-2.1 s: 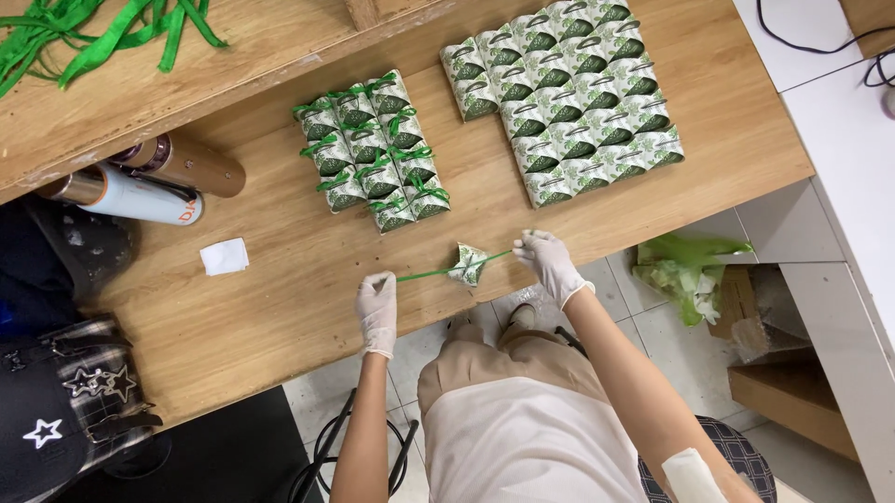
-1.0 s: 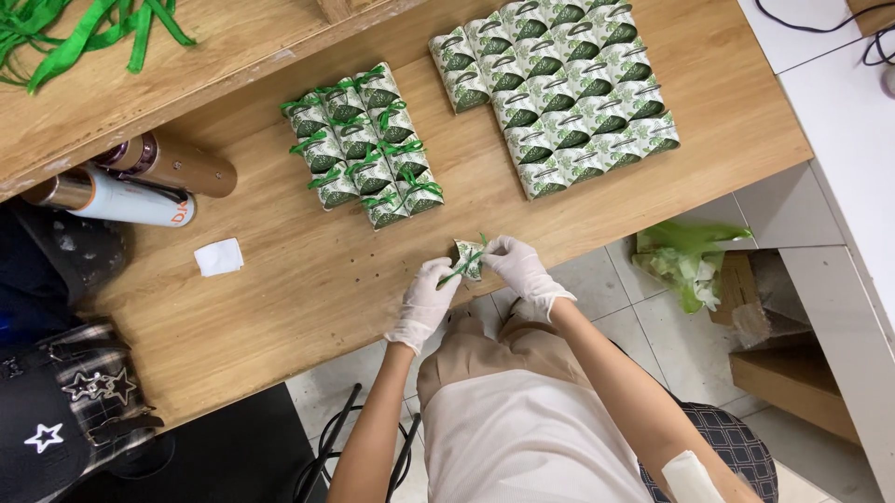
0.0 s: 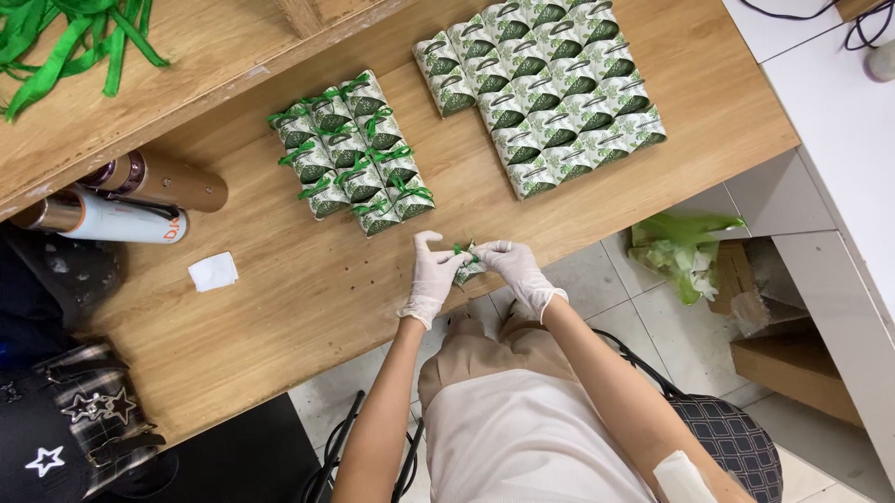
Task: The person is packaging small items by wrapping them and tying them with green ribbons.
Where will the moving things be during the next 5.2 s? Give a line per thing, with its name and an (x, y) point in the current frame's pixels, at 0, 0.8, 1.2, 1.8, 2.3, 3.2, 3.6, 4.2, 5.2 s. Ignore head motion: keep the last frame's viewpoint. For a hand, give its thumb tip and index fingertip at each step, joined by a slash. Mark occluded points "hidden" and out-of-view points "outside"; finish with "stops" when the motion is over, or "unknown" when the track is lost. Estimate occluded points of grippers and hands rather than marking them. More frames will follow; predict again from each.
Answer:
small green-and-white leaf-print box: (467, 267) (467, 264) (458, 258) (475, 278) (465, 259) (470, 271) (467, 287) (467, 275) (460, 273)
left hand: (465, 256)/(444, 243) (471, 260)/(468, 253) (458, 263)/(456, 254) (466, 273)/(465, 265) (458, 259)/(458, 254) (457, 260)/(455, 255) (449, 253)/(446, 247) (452, 257)/(449, 249) (454, 266)/(454, 258)
right hand: (478, 252)/(476, 250) (468, 253)/(463, 238) (474, 254)/(475, 246) (464, 252)/(468, 258) (464, 250)/(471, 252) (459, 276)/(457, 254) (461, 261)/(456, 243) (463, 252)/(463, 252) (471, 257)/(475, 258)

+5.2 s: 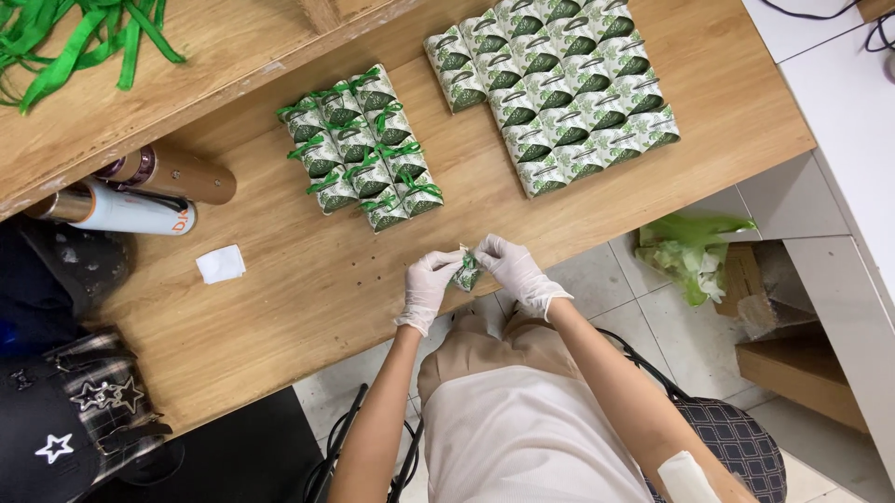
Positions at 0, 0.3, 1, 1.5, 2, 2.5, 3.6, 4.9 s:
small green-and-white leaf-print box: (466, 271) (467, 267) (439, 267) (361, 229) (368, 229) (347, 227) stops
green ribbon: (468, 261) (469, 262) (440, 266) (360, 224) (367, 222) (344, 218) stops
small green-and-white leaf-print box: (463, 91) (463, 91) (463, 91) (463, 91) (463, 91) (463, 91) (463, 91) (494, 176)
green ribbon: hidden hidden hidden hidden hidden hidden (641, 108) (603, 303)
left hand: (459, 263)/(460, 255) (450, 270)/(452, 266) (445, 284)/(420, 253) (358, 252)/(328, 212) (371, 243)/(327, 222) (367, 252)/(311, 235) outside (488, 173)/(475, 177)
right hand: (477, 255)/(481, 257) (488, 258)/(490, 257) (520, 266)/(513, 260) (511, 268)/(504, 263) (511, 274)/(504, 267) (380, 215)/(365, 176) (798, 51)/(783, 95) (623, 306)/(616, 287)

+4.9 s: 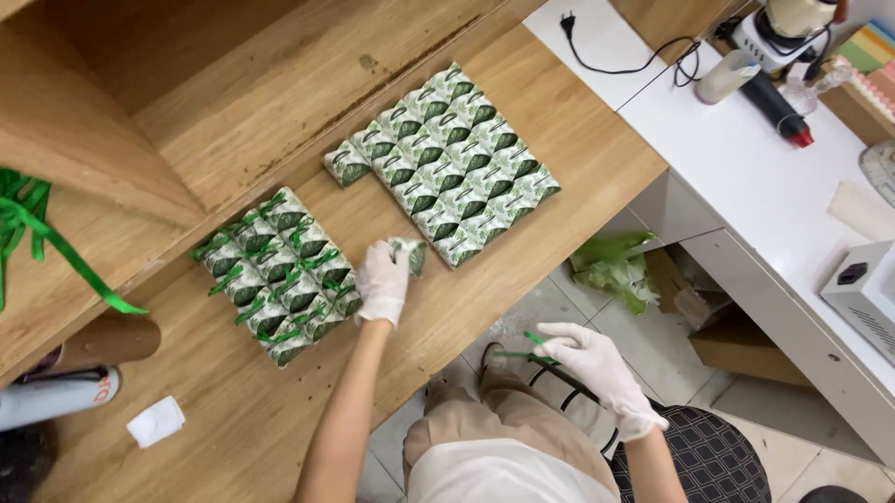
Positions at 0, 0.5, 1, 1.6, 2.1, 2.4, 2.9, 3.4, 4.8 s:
small green-and-white leaf-print box: (406, 256) (393, 346) (387, 348) (386, 345) (387, 348) (387, 348) (393, 346) (393, 344) (379, 355)
green ribbon: (536, 349) (431, 332) (409, 326) (404, 332) (398, 339) stops
left hand: (403, 250)/(392, 255) (402, 349)/(395, 355) (387, 358)/(372, 345) (397, 356)/(384, 340) (398, 356)/(386, 345) (398, 357)/(386, 346) (395, 352)/(388, 343) (399, 352)/(390, 342) (336, 352)/(348, 349)
right hand: (552, 348)/(543, 329) (436, 345)/(438, 342) (406, 334)/(409, 332) (401, 339)/(402, 334) (396, 342)/(407, 335) (394, 344)/(408, 336) (401, 334)/(409, 329) (398, 344)/(409, 335) (448, 313)/(440, 302)

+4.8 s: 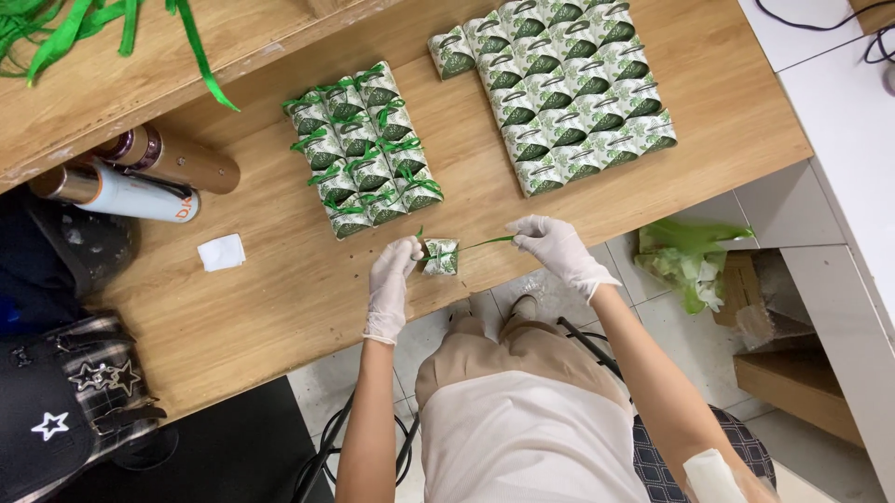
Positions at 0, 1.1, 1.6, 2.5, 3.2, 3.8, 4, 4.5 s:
small green-and-white leaf-print box: (441, 257) (461, 257) (465, 261) (453, 264) (452, 270) (489, 240) (505, 236) (470, 242)
green ribbon: (459, 249) (460, 248) (465, 246) (453, 261) (448, 264) (473, 250) (475, 250) (460, 244)
left hand: (400, 244)/(411, 245) (465, 258)/(461, 256) (462, 253)/(467, 249) (463, 288)/(465, 280) (468, 293)/(468, 278) (426, 269)/(425, 261) (426, 272)/(425, 266) (439, 253)/(440, 245)
right hand: (516, 241)/(510, 229) (485, 228)/(484, 211) (485, 237)/(485, 241) (465, 265)/(457, 261) (465, 267)/(462, 266) (511, 237)/(509, 237) (509, 240)/(509, 242) (488, 232)/(489, 232)

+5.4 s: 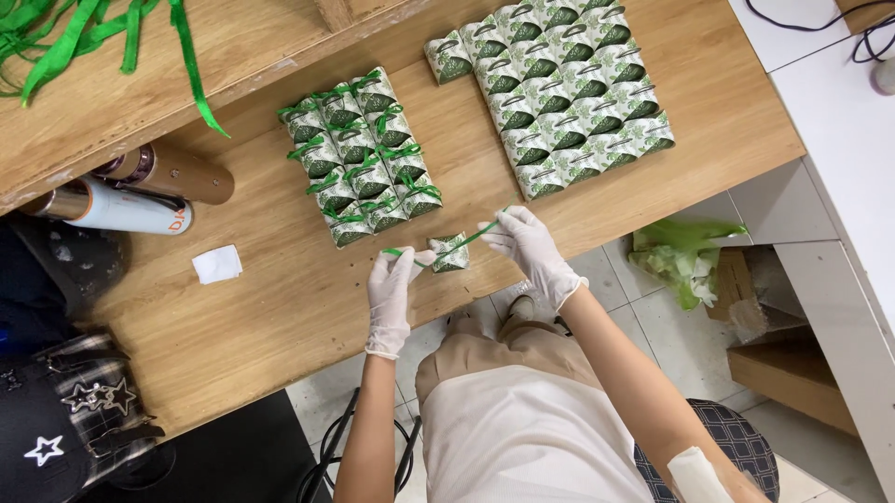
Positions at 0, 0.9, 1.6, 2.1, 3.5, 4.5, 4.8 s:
small green-and-white leaf-print box: (449, 253) (437, 264) (442, 263) (447, 267) (454, 267) (466, 283) (462, 284)
green ribbon: (450, 250) (446, 256) (448, 260) (446, 257) (461, 259) (465, 271) (456, 266)
left hand: (409, 253)/(411, 254) (408, 276)/(398, 252) (434, 276)/(432, 271) (435, 265)/(436, 257) (459, 275)/(459, 266) stops
right hand: (503, 214)/(502, 217) (488, 266)/(491, 224) (465, 268)/(457, 241) (458, 253)/(456, 250) (471, 244)/(475, 243) (464, 264)/(469, 267) (465, 267)/(469, 263)

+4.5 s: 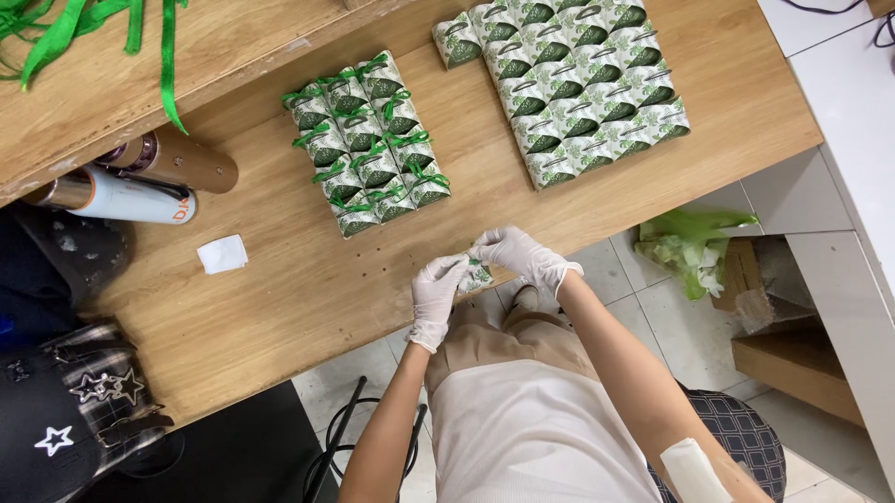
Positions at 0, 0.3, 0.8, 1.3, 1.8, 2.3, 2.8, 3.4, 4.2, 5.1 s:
small green-and-white leaf-print box: (474, 274) (469, 275) (455, 258) (473, 268) (472, 270) (473, 268) (481, 274) (479, 270) (480, 267) (479, 196)
green ribbon: (473, 261) (463, 257) (462, 247) (464, 251) (465, 250) (472, 246) (474, 252) (476, 247) (480, 260) (468, 191)
left hand: (463, 264)/(465, 259) (466, 264)/(463, 262) (458, 261)/(456, 254) (461, 260)/(453, 257) (458, 257)/(447, 254) (465, 253)/(452, 254) (466, 256)/(455, 255) (468, 255)/(456, 254) (462, 262)/(455, 259) (482, 221)/(460, 182)
right hand: (472, 254)/(476, 257) (472, 257)/(476, 253) (473, 253)/(478, 255) (463, 279)/(467, 252) (461, 277)/(468, 254) (477, 256)/(479, 252) (482, 253)/(479, 254) (486, 244)/(481, 245) (499, 262)/(499, 266) (547, 251)/(548, 234)

